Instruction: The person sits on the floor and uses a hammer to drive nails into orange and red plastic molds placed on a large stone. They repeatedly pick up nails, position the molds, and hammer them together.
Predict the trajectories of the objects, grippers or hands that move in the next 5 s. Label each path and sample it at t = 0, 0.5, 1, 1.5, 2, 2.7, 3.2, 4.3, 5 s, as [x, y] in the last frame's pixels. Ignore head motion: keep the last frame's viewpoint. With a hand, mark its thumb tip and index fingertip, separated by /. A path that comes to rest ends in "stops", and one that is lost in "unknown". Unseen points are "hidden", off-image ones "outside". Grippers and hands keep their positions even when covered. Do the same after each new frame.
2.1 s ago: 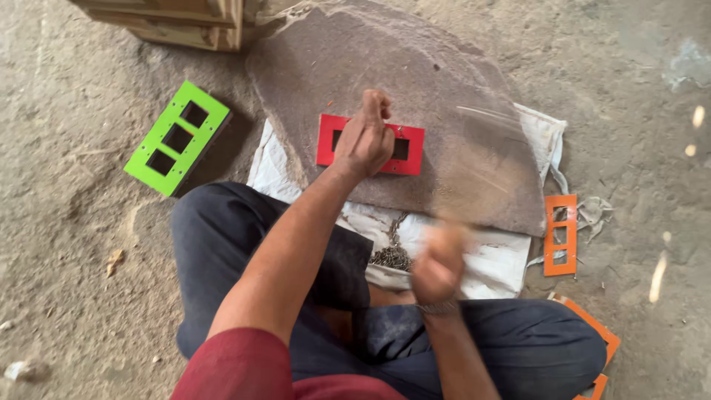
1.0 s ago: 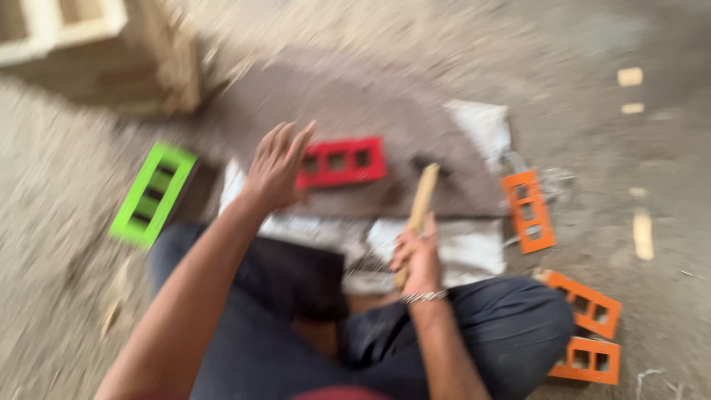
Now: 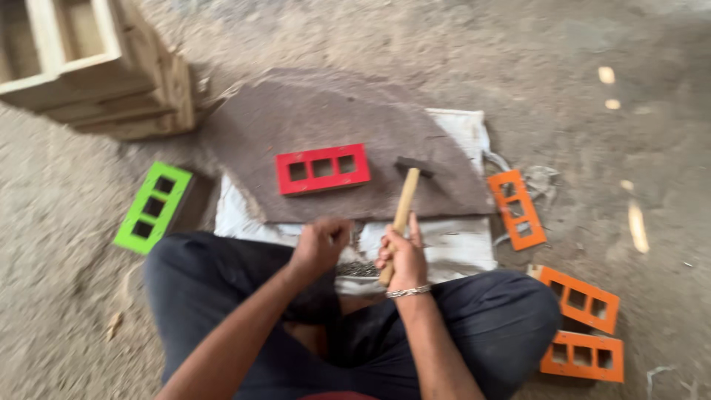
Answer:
wooden-handled hammer: [405, 203] [408, 203] [384, 187] [334, 180] [327, 170] [333, 152] [337, 178] [402, 203] [388, 201]
red three-hole box mold: [322, 169] [322, 169] [322, 169] [322, 169] [322, 169] [322, 169] [322, 169] [320, 186] [302, 179]
left hand: [345, 231]/[345, 228] [295, 150]/[297, 145] [300, 157]/[302, 151] [297, 154]/[296, 141] [298, 153]/[278, 127] [292, 157]/[271, 126] [288, 150]/[278, 134] [321, 221]/[304, 167] [358, 268]/[359, 259]
right hand: [389, 229]/[410, 211] [393, 231]/[413, 212] [367, 241]/[392, 208] [342, 237]/[349, 200] [336, 227]/[338, 191] [347, 219]/[359, 177] [352, 228]/[355, 198] [385, 233]/[409, 208] [375, 240]/[395, 209]

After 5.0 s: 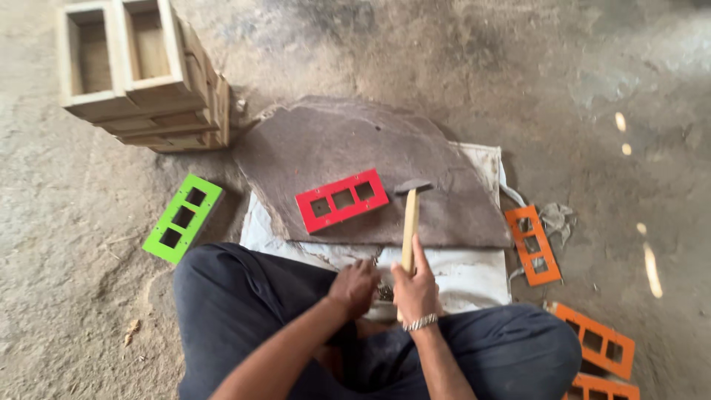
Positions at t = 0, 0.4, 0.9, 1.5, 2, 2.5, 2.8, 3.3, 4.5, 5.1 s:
wooden-handled hammer: [410, 229] [396, 234] [403, 234] [404, 232] [393, 217] [374, 210] [370, 208] [378, 209] [426, 230] [439, 235]
red three-hole box mold: [342, 200] [342, 200] [342, 200] [342, 200] [342, 200] [342, 200] [342, 200] [342, 200] [329, 202] [370, 196]
small metal nail: hidden hidden [365, 243] [343, 180] [348, 180] [346, 180] [346, 179] [344, 180] hidden hidden
left hand: [374, 292]/[376, 283] [376, 293]/[373, 287] [363, 246]/[363, 243] [341, 182]/[341, 177] [346, 183]/[347, 179] [344, 182]/[337, 164] [345, 182]/[331, 166] [339, 182]/[328, 165] [323, 224]/[308, 176] [379, 280]/[383, 271]
right hand: [395, 266]/[416, 236] [385, 272]/[404, 241] [389, 267]/[410, 238] [389, 267]/[411, 239] [385, 268]/[403, 233] [379, 260]/[386, 226] [379, 259]/[384, 224] [382, 256]/[393, 220] [408, 265]/[432, 239] [421, 257]/[445, 239]

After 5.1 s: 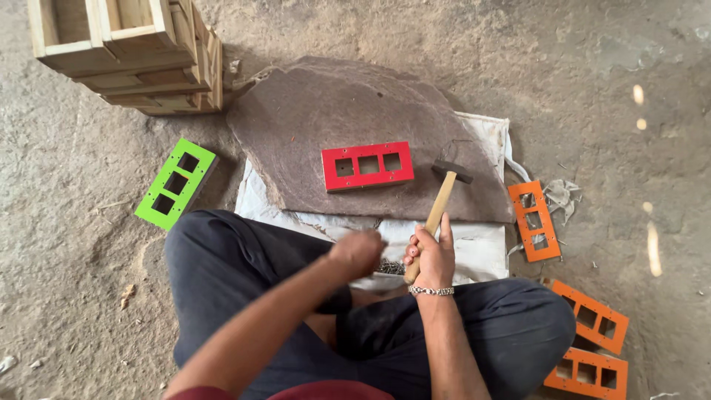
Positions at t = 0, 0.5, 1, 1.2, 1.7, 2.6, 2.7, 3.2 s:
wooden-handled hammer: [439, 208] [437, 208] [436, 206] [436, 206] [434, 200] [375, 180] stops
left hand: [375, 252]/[380, 243] [376, 267]/[376, 267] [365, 207]/[364, 210] [341, 155]/[343, 152] [346, 152]/[348, 149] [347, 152]/[335, 128] [348, 153]/[334, 128] [343, 155]/[328, 125]
right hand: [419, 229]/[445, 212] [417, 229]/[442, 211] [415, 230]/[441, 211] [415, 230]/[443, 212] [410, 235]/[439, 212] [380, 233]/[386, 198] [379, 233]/[384, 198] [385, 231]/[394, 193]

